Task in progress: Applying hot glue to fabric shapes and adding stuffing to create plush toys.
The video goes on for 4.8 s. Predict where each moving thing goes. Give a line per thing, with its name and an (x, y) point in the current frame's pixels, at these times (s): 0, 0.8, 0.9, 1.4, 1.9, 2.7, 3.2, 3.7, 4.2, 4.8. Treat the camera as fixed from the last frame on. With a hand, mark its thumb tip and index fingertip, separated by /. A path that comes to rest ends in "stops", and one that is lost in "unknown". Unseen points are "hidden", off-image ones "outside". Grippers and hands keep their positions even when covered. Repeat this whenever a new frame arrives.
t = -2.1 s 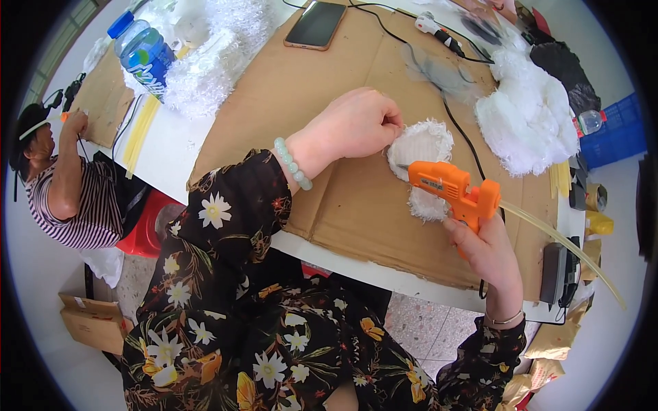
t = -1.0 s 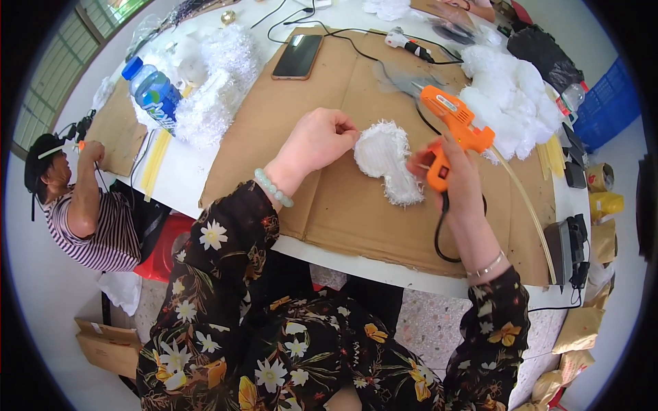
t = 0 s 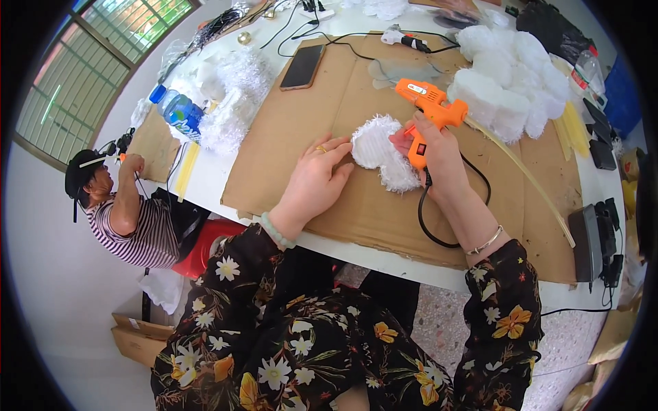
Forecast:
left hand: (347, 164)/(350, 145) (359, 151)/(360, 150) (358, 152)/(359, 151) (348, 131)/(353, 118) (338, 129)/(343, 109) (372, 225)/(372, 165) (364, 182)/(370, 145) (360, 168)/(361, 165) (365, 157)/(368, 152) (370, 167)/(371, 151)

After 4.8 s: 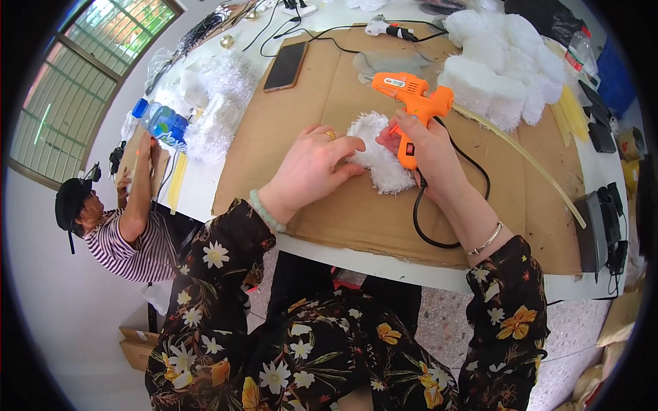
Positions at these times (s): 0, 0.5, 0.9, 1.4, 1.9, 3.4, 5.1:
orange hot glue gun: (415, 97) (416, 96) (420, 97) (419, 98) (421, 97) (416, 99) (424, 154)
left hand: (360, 166)/(359, 150) (367, 156)/(370, 138) (321, 131)/(322, 122) (350, 207)/(357, 171) (359, 187)/(365, 161) (342, 220)/(354, 170) (348, 231)/(368, 181)
right hand: (400, 112)/(393, 121) (401, 111)/(393, 121) (403, 111)/(395, 122) (405, 111)/(397, 122) (406, 111)/(398, 119) (402, 115)/(395, 124) (425, 179)/(430, 192)

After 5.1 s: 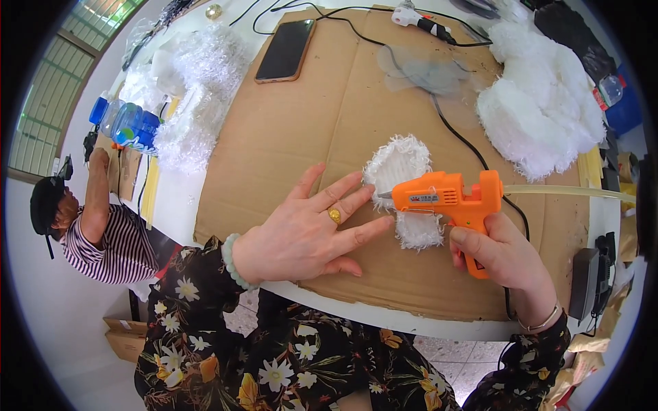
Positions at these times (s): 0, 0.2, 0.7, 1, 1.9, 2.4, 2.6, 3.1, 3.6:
orange hot glue gun: (454, 200) (460, 203) (471, 205) (498, 205) (460, 193) (475, 200) (487, 203) (551, 226) (545, 289)
white furry fabric shape: (403, 178) (403, 178) (403, 178) (403, 178) (403, 178) (403, 178) (403, 178) (408, 185) (426, 130)
left hand: (357, 274)/(385, 221) (360, 265)/(380, 212) (358, 253)/(372, 198) (359, 254)/(382, 194) (363, 244)/(372, 189) (362, 253)/(381, 191) (368, 250)/(386, 190) (386, 222)/(385, 182) (383, 161)/(384, 126)
right hand: (453, 234)/(453, 243) (459, 237)/(459, 242) (470, 239)/(465, 234) (497, 241)/(487, 231) (461, 220)/(461, 230) (476, 229)/(472, 229) (488, 237)/(478, 231) (553, 266)/(532, 250) (548, 314)/(515, 321)

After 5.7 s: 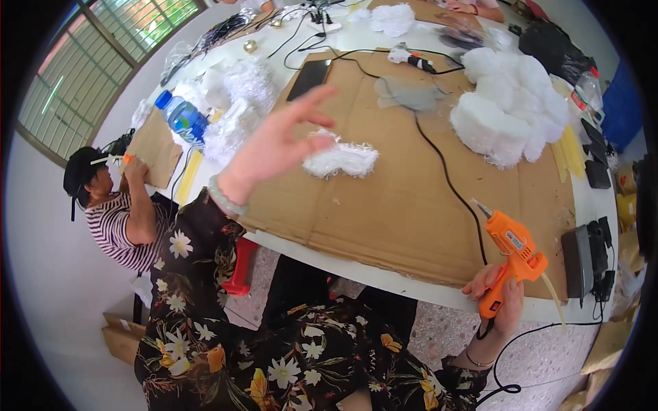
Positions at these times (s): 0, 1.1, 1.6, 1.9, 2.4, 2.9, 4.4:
left hand: (320, 130)/(329, 87) (325, 133)/(327, 116) (319, 111)/(325, 107) (326, 137)/(329, 131) (343, 145)/(343, 132) (347, 150)/(347, 144) (341, 171)/(362, 145)

